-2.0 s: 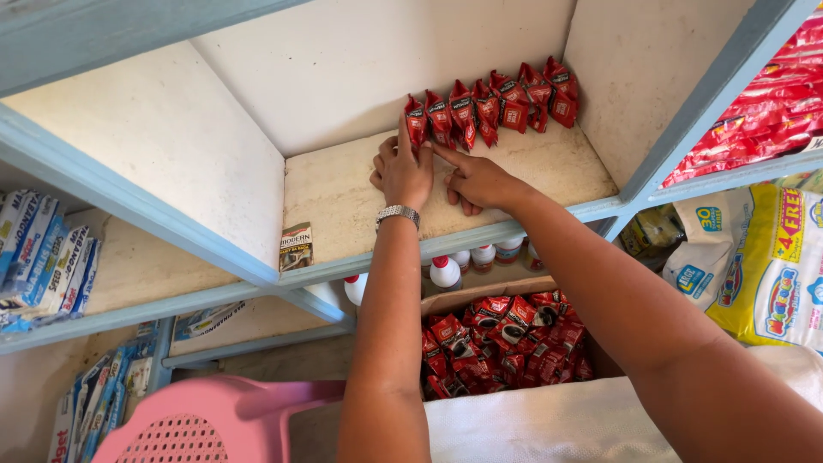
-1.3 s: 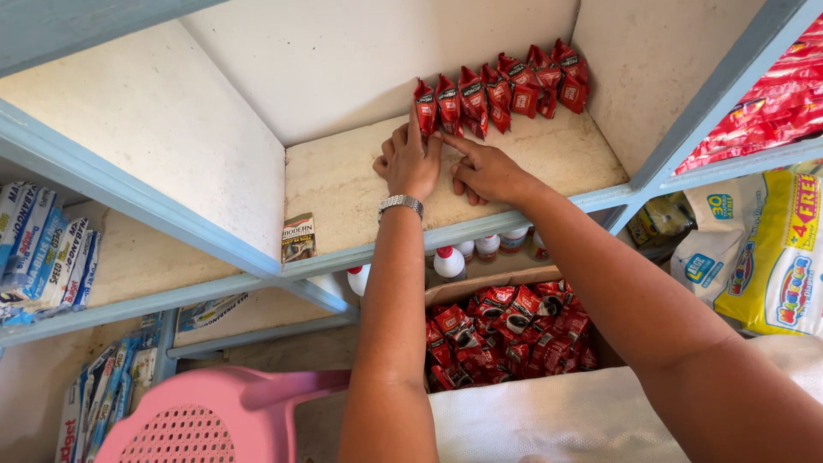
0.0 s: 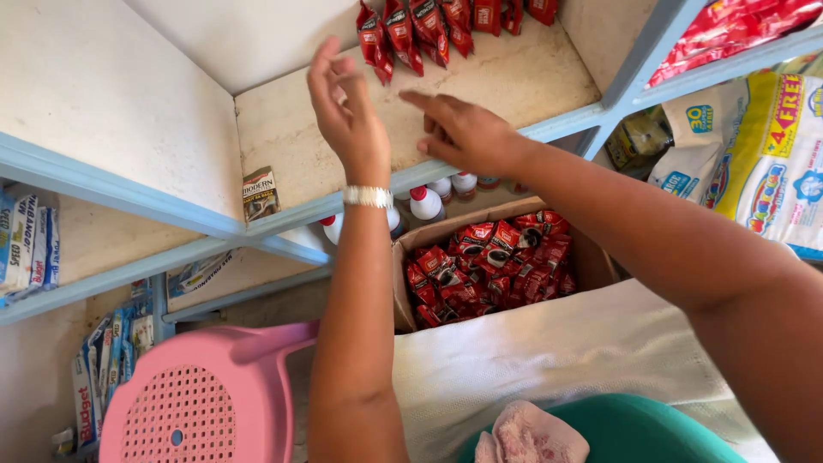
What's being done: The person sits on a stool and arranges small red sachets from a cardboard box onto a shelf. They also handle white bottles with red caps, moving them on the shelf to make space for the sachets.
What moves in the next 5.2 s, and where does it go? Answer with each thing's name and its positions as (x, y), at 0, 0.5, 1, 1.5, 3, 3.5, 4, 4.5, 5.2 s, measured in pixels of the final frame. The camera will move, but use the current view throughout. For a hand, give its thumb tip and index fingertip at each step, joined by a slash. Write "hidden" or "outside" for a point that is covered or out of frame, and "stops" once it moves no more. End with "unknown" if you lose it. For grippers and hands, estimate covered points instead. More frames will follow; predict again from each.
small red coffee sachet: hidden hidden hidden hidden (495, 192) (488, 195) (484, 192) (441, 181) (357, 128)
left hand: (357, 72)/(337, 45) (478, 194)/(478, 175) (491, 214)/(491, 198) (491, 217)/(491, 202) (469, 199)/(465, 191) (453, 197)/(455, 194) (450, 199)/(452, 193) (405, 188)/(392, 175) (403, 187)/(367, 154)
right hand: (422, 149)/(405, 95) (528, 216)/(507, 208) (534, 219)/(516, 201) (536, 227)/(514, 210) (521, 189)/(517, 178) (520, 192)/(518, 188) (521, 185)/(507, 178) (488, 184)/(477, 173) (400, 132)/(402, 119)

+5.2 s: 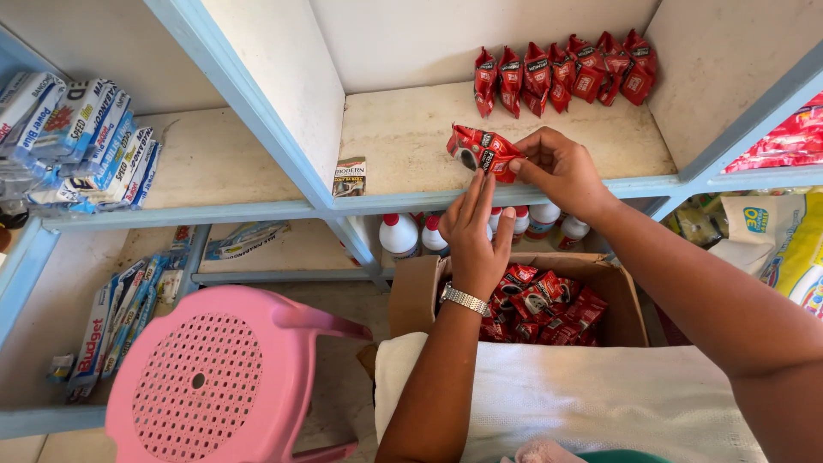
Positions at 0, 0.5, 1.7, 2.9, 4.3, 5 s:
small red coffee sachet: (484, 152) (477, 150) (467, 111) (462, 87) stops
left hand: (513, 212)/(491, 175) (507, 203)/(482, 169) (476, 134)/(453, 102) (457, 141)/(451, 97) (456, 142)/(451, 94) (465, 142)/(440, 92)
right hand: (516, 166)/(519, 156) (508, 171)/(505, 151) (487, 160)/(478, 128) (478, 167)/(463, 115) stops

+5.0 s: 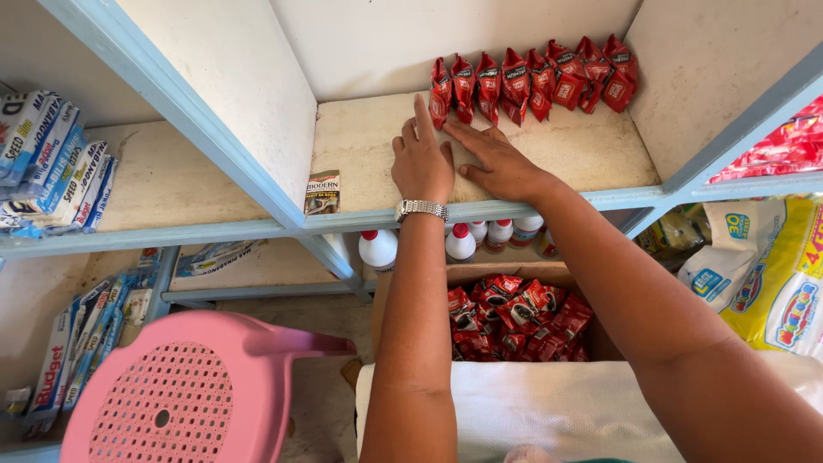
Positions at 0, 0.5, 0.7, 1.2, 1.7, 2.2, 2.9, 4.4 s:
small red coffee sachet: hidden hidden hidden hidden hidden hidden (519, 259) (525, 228)
left hand: (446, 146)/(417, 96) (441, 149)/(419, 91) (441, 149)/(418, 92) (470, 185)/(444, 141) (485, 281)/(488, 267) (482, 301)/(478, 282) (481, 255)/(480, 251) (488, 259)/(487, 249)
right hand: (462, 173)/(445, 123) (478, 183)/(477, 158) (484, 203)/(484, 176) (508, 235)/(495, 199) (512, 273)/(505, 263) (522, 278)/(509, 267) (546, 248)/(530, 234) (572, 226)/(564, 218)

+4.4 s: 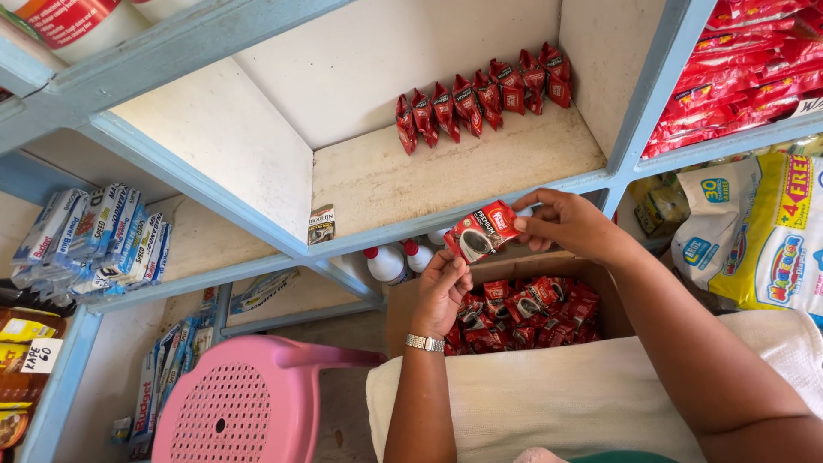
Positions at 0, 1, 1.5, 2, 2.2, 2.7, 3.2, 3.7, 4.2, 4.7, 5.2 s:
small red coffee sachet: (484, 231) (464, 225) (407, 183) (383, 163) (378, 151) (379, 142) (383, 132) (386, 129) (391, 120) stops
left hand: (459, 263)/(459, 255) (440, 242)/(427, 229) (415, 218)/(382, 185) (408, 190)/(368, 161) (403, 183)/(368, 152) (397, 174)/(367, 147) (400, 173)/(382, 143) (390, 151)/(378, 136) (397, 138)/(381, 125) (402, 142)/(383, 119) (408, 137)/(371, 122)
right hand: (517, 224)/(514, 217) (497, 230)/(489, 207) (435, 195)/(433, 172) (411, 181)/(400, 157) (406, 178)/(388, 149) (410, 183)/(396, 151) (414, 189)/(396, 151) (416, 192)/(397, 152) (416, 192)/(401, 150) (416, 189)/(401, 154) (417, 187)/(407, 151)

